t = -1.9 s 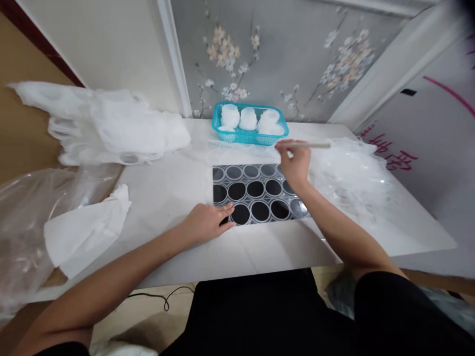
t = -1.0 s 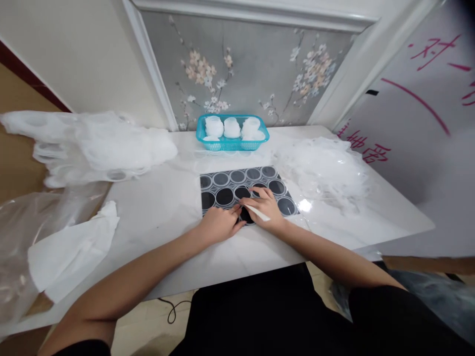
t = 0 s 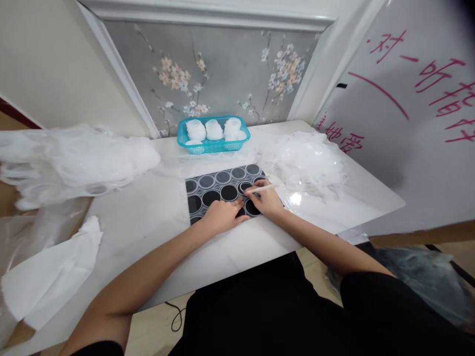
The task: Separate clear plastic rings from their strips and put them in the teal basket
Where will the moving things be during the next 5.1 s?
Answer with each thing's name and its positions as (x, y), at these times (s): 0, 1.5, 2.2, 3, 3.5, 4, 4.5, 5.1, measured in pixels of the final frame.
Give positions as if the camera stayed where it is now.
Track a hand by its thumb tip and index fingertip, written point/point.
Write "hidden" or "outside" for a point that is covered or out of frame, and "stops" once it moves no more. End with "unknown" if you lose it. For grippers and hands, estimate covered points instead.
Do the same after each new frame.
white pen-like picking tool: (259, 189) (271, 182) (328, 142) (282, 212) (339, 177) (308, 188) (278, 199) (274, 202)
left hand: (247, 217)/(244, 202) (264, 210)/(258, 196) (265, 210)/(258, 197) (268, 209)/(258, 195) (269, 207)/(260, 192) (251, 199)/(249, 190) (250, 215)/(249, 195) (251, 218)/(248, 197)
right hand: (246, 194)/(243, 195) (263, 185)/(260, 188) (300, 145)/(292, 149) (271, 207)/(265, 207) (308, 169)/(303, 171) (279, 188)/(281, 188) (270, 199)/(266, 200) (255, 208)/(253, 210)

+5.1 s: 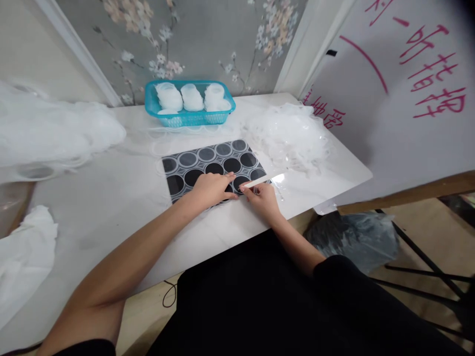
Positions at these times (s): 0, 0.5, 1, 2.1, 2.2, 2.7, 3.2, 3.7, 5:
white pen-like picking tool: (261, 179) (254, 183) (317, 154) (235, 200) (233, 212) (243, 170) (225, 192) (222, 204) (201, 188)
left hand: (238, 197)/(234, 176) (240, 198)/(234, 173) (231, 200)/(230, 171) (221, 202)/(216, 169) (220, 202)/(216, 168) (207, 200)/(205, 173) (198, 237)/(197, 226) (200, 239)/(199, 223) (202, 251)/(193, 232)
right hand: (242, 187)/(240, 188) (250, 180)/(243, 179) (294, 145)/(287, 146) (224, 204)/(218, 203) (224, 206)/(217, 203) (228, 174)/(224, 177) (204, 207)/(201, 209) (205, 214)/(199, 214) (184, 215)/(184, 216)

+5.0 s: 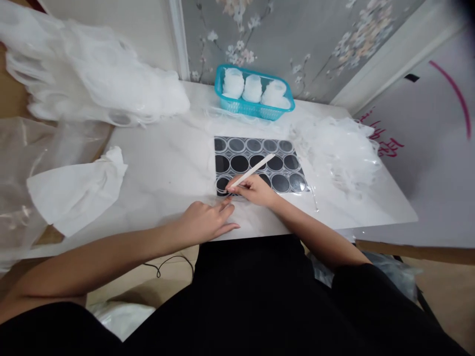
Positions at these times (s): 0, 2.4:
left hand: (237, 227)/(227, 209) (268, 132)/(272, 118)
right hand: (229, 189)/(226, 191) (272, 111)/(272, 113)

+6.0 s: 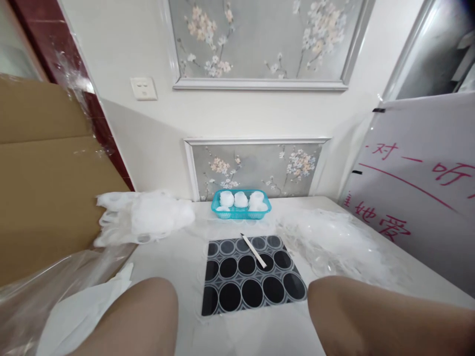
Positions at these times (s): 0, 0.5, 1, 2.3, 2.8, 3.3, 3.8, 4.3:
bunch of clear plastic rings: hidden hidden (263, 216) (232, 235) (231, 239) (226, 239) (244, 218) (253, 221)

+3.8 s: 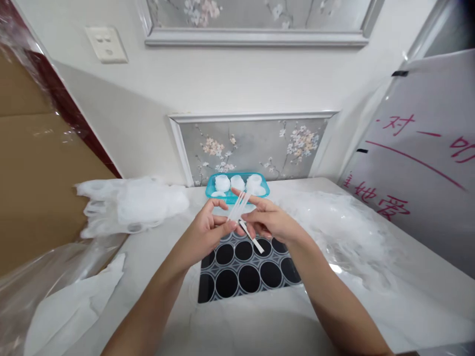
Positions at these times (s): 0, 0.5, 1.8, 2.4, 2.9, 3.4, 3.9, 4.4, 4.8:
bunch of clear plastic rings: (238, 208) (248, 211) (242, 227) (243, 217) (252, 219) (241, 250) (230, 247) (229, 226) (233, 226)
left hand: (239, 220)/(233, 208) (246, 234)/(251, 234) (236, 221)/(217, 220) (246, 237)/(217, 224) (242, 235)/(222, 233) (231, 240)/(239, 228) (223, 231)/(239, 222) (218, 219)/(231, 213) (226, 227)/(229, 233)
right hand: (241, 218)/(230, 192) (237, 215)/(232, 195) (225, 255)/(227, 200) (235, 228)/(232, 194) (242, 234)/(236, 202) (230, 281)/(215, 233) (231, 245)/(220, 245) (226, 238)/(225, 249) (234, 227)/(234, 233)

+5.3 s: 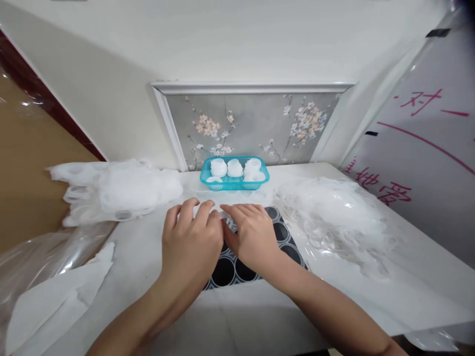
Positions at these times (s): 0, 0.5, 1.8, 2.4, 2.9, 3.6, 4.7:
bunch of clear plastic rings: (226, 232) (222, 242) (227, 240) (226, 220) (219, 218) (226, 222) (216, 228)
left hand: (217, 220)/(222, 218) (222, 231)/(218, 242) (204, 247)/(205, 265) (209, 212)/(216, 210) (208, 206)/(224, 205) (222, 214)/(235, 210) (211, 214)/(222, 214)
right hand: (225, 219)/(220, 207) (227, 235)/(225, 245) (254, 234)/(261, 261) (233, 236)/(231, 237) (226, 238)/(221, 217) (221, 242)/(220, 240) (211, 267)/(206, 251)

